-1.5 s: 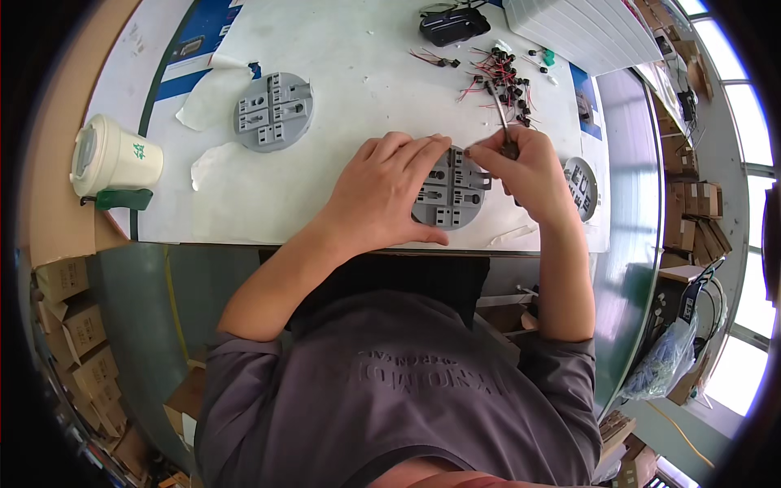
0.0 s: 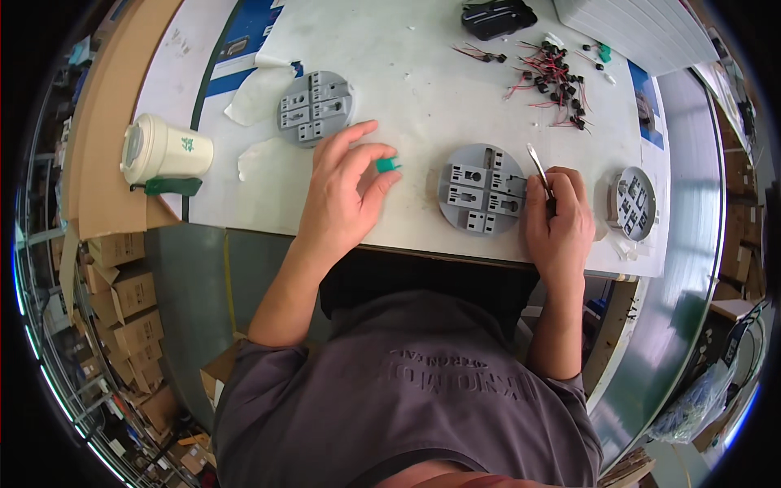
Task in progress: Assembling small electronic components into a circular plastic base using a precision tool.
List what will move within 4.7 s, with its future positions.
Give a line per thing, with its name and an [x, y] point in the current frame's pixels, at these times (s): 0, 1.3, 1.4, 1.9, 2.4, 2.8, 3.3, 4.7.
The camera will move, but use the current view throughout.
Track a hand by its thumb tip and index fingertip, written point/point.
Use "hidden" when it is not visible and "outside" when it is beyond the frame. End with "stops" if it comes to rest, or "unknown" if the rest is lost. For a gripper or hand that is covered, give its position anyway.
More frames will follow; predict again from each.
flat screwdriver: [545, 185] [595, 152] [601, 155] [588, 222] [583, 229] [577, 239] [582, 247] [543, 203]
small green plug: [387, 165] [497, 155] stops
black component with red wires: hidden [577, 141] [579, 145] [533, 195] [533, 200] [535, 215] [545, 221] [514, 202]
left hand: [393, 178]/[392, 142] [492, 154]/[496, 124] [499, 159]/[501, 123] [509, 206]/[510, 190] [513, 204]/[512, 206] [514, 214]/[514, 213] [527, 227]/[529, 225] [486, 204]/[473, 200]
right hand: [535, 184]/[544, 188] [582, 157]/[585, 152] [582, 166]/[585, 159] [528, 208]/[537, 192] [528, 212]/[534, 196] [514, 226]/[530, 203] [531, 230]/[541, 210] [524, 214]/[523, 202]

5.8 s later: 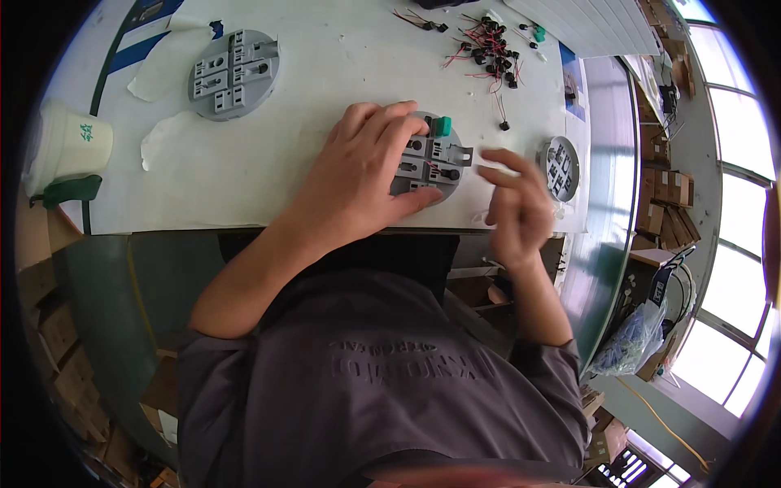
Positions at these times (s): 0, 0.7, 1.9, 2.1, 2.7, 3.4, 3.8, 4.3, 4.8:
round gray plastic base: [427, 159] [415, 152] [431, 162] [429, 164] [430, 163] [428, 160] [436, 156] [576, 165] [579, 168]
flat screwdriver: hidden [526, 204] [418, 166] [411, 167] [413, 164] [411, 160] [435, 192] [580, 193] [504, 69]
small green plug: [442, 126] [383, 136] hidden hidden hidden hidden hidden hidden [340, 139]
left hand: [425, 187]/[423, 132] [420, 194]/[455, 130] [418, 211]/[419, 110] [417, 217]/[422, 109] [423, 223]/[423, 111] [412, 213]/[413, 107] [385, 169]/[400, 105] [343, 150]/[363, 123] [239, 108]/[225, 26]
right hand: [493, 183]/[485, 192] [561, 159]/[551, 141] [467, 192]/[431, 163] [463, 192]/[425, 164] [478, 190]/[437, 159] [465, 185]/[435, 155] [431, 210]/[442, 194] [559, 198]/[569, 198] [497, 90]/[495, 80]

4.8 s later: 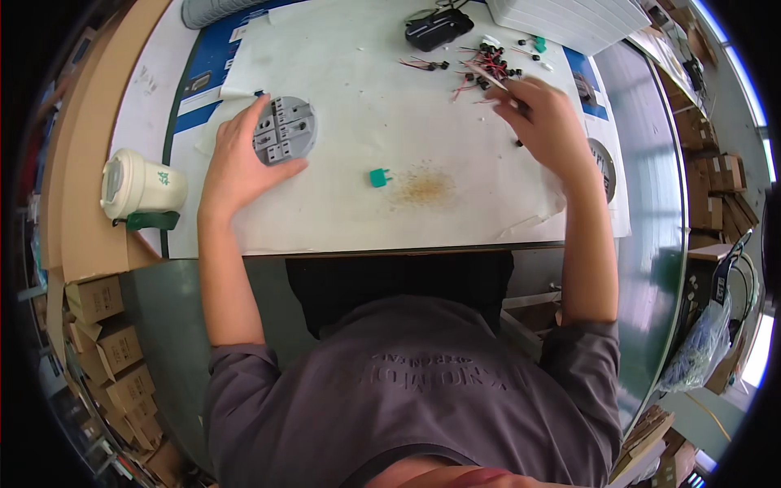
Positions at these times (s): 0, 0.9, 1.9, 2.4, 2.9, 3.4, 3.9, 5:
round gray plastic base: [283, 131] [448, 195] [438, 193] stops
flat screwdriver: [504, 89] [497, 80] [567, 137] [512, 173] [508, 171] [518, 175] [610, 182] [584, 144]
small green plug: [379, 178] hidden [367, 187] [337, 137] stops
black component with red wires: hidden hidden [519, 139] hidden hidden hidden [508, 155] [508, 155]
black plastic case: [438, 29] [438, 29] [438, 29] [438, 29] [437, 48] [436, 66] [441, 63] [441, 63]
left hand: [291, 161]/[267, 96] [451, 246]/[450, 166] [364, 194]/[373, 171] [428, 71]/[424, 17] [385, 27]/[370, 11] [421, 92]/[414, 52] [408, 38]/[401, 15] [306, 157]/[303, 119]
right hand: [503, 110]/[499, 102] [495, 103]/[493, 97] [517, 143]/[519, 129] [503, 174]/[508, 163] [499, 172]/[502, 159] [510, 175]/[514, 158] [567, 198]/[602, 182] [561, 146]/[568, 137]

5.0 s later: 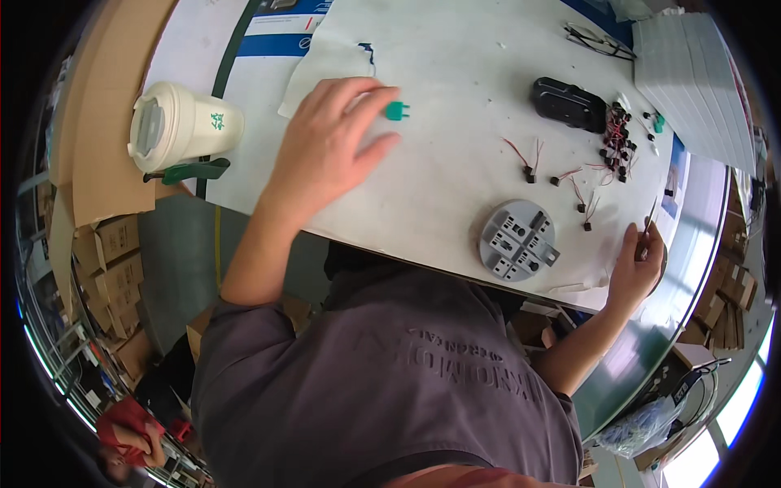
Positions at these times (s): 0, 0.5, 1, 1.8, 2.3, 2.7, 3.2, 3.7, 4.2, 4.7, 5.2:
round gray plastic base: [517, 240] [523, 248] [441, 101] [507, 201] [502, 205] stops
flat screwdriver: [646, 229] [641, 215] [648, 210] [625, 230] stops
clear bag of metal parts: hidden hidden hidden outside hidden [459, 189] [350, 290] [522, 264] [687, 261] [599, 297] [594, 300]
left hand: [393, 147]/[404, 104] [503, 281]/[548, 232] [397, 155]/[447, 78] [508, 200]/[518, 151] [451, 31]/outside [272, 79]/[320, 74] [252, 283]/[290, 239] [450, 249]/[493, 189] [641, 191]/[635, 189] [647, 311]/[626, 280] [643, 321]/[624, 282]
right hand: [627, 221]/[636, 214] [625, 205]/[635, 197] [622, 235]/[640, 207] unknown

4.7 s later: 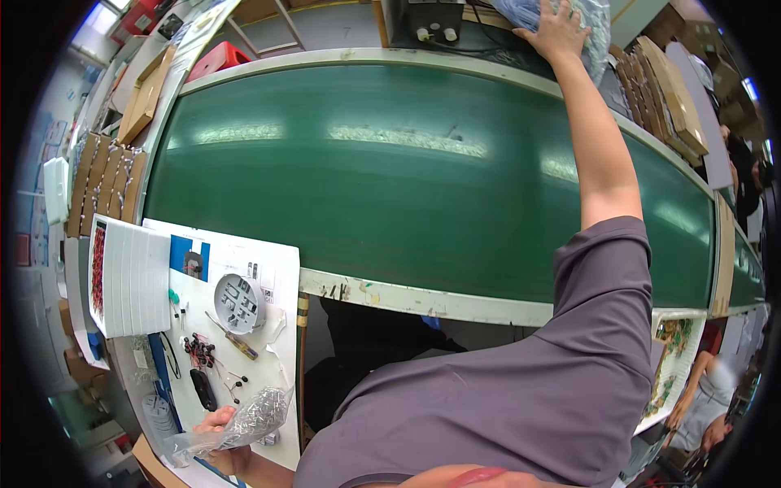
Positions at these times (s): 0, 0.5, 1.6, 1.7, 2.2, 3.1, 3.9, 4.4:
clear bag of metal parts: [244, 422] [248, 422] [247, 399] [242, 400] [277, 419] [266, 410] [261, 428] [245, 432]
large plastic bag of pale parts: [564, 27] [590, 28] [562, 25] [564, 29] outside stops
blue plastic bin: hidden hidden outside outside outside [387, 69] outside outside
left hand: [210, 446]/[220, 428] [214, 448]/[222, 429] [207, 436]/[218, 397] [194, 417]/[203, 387] [246, 452]/[246, 428] [239, 442]/[246, 425] [246, 452]/[248, 438] [245, 454]/[245, 446]
right hand: [525, 29]/[551, 10] [613, 1]/[619, 15] outside outside outside [453, 50]/[456, 44] outside outside

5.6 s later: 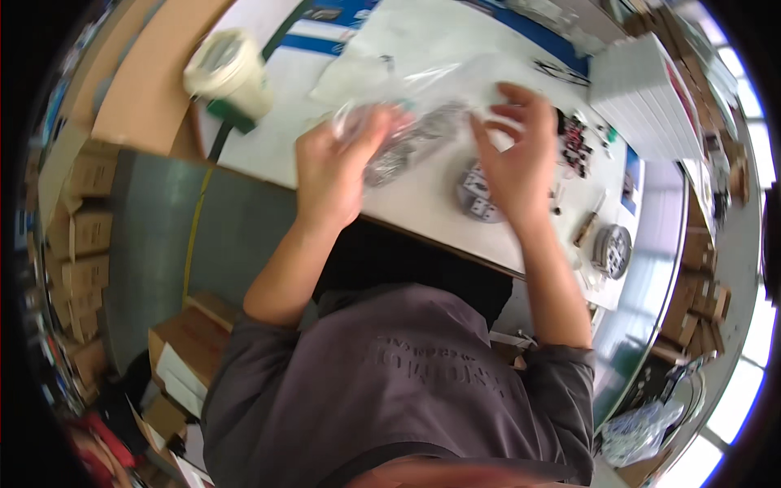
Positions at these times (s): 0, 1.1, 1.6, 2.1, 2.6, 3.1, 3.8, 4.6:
flat screwdriver: [589, 223] [431, 150] [411, 123] [413, 121] [414, 119] [627, 76] [572, 75] [483, 85]
clear bag of metal parts: [409, 128] [392, 130] [400, 131] [409, 145] [395, 136] [403, 148] [402, 153] [390, 131]
left hand: [382, 123]/[393, 114] [347, 109]/[367, 90] [383, 120]/[394, 111] [378, 125]/[389, 111] [374, 119]/[382, 99] [359, 132]/[364, 115] [381, 132]/[390, 115] [342, 119]/[365, 105]
right hand: [469, 122]/[484, 96] [458, 155]/[463, 148] [428, 126]/[456, 129] [499, 103]/[522, 116] [439, 121]/[475, 137] [623, 114]/[633, 125] [446, 104]/[480, 115] [437, 87]/[442, 80]

